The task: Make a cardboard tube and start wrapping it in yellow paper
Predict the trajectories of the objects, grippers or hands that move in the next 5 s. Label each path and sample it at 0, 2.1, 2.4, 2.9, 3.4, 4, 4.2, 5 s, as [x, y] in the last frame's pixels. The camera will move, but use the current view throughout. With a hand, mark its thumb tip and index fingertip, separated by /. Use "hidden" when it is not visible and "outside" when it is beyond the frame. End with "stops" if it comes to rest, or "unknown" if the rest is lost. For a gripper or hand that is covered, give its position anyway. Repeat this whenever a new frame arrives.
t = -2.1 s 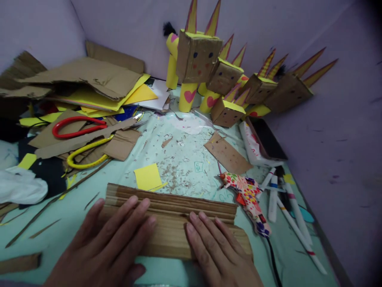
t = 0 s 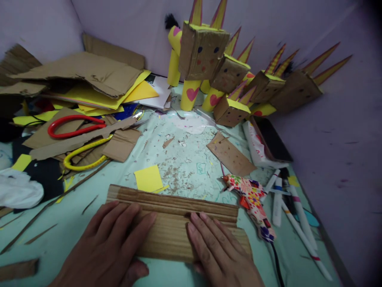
rolled brown cardboard tube: [174, 226] outside [196, 246] [269, 230] [261, 234] [259, 180] [239, 193] [247, 162]
right hand: [200, 247]/[185, 227] outside/[195, 280] [300, 226]/[339, 171] unknown

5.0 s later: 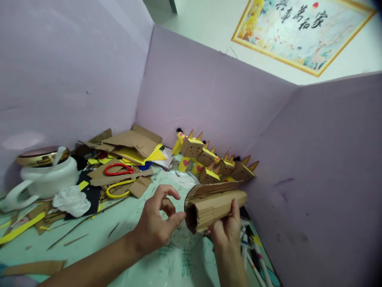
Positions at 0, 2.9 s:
rolled brown cardboard tube: [214, 206] [225, 209]
right hand: [232, 196]/[221, 192] [225, 203]/[222, 197]

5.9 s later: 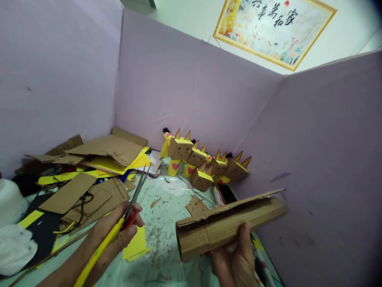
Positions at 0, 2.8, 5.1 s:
rolled brown cardboard tube: [230, 224] [186, 236] [232, 223]
scissors with red and yellow handles: [119, 227] [128, 232] hidden
left hand: [136, 224]/[138, 210] [154, 243]/[142, 222] unknown
right hand: [244, 222]/[228, 207] [203, 237]/[205, 214] [228, 215]/[228, 212]

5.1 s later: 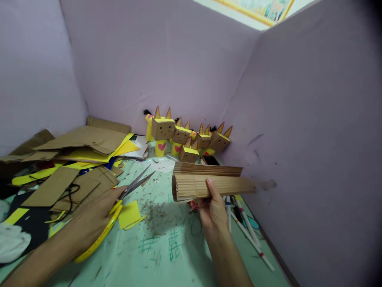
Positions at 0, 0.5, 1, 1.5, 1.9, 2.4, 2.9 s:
rolled brown cardboard tube: [212, 183] [209, 187] [220, 183] [210, 184] [224, 182] [229, 183] [224, 183]
scissors with red and yellow handles: hidden hidden hidden [120, 213] [123, 219] stops
right hand: [207, 177]/[209, 176] [217, 176]/[208, 173] [210, 180]/[215, 171] [212, 178]/[210, 173] [211, 181]/[214, 172] [196, 194]/[208, 180] [193, 195]/[206, 182]

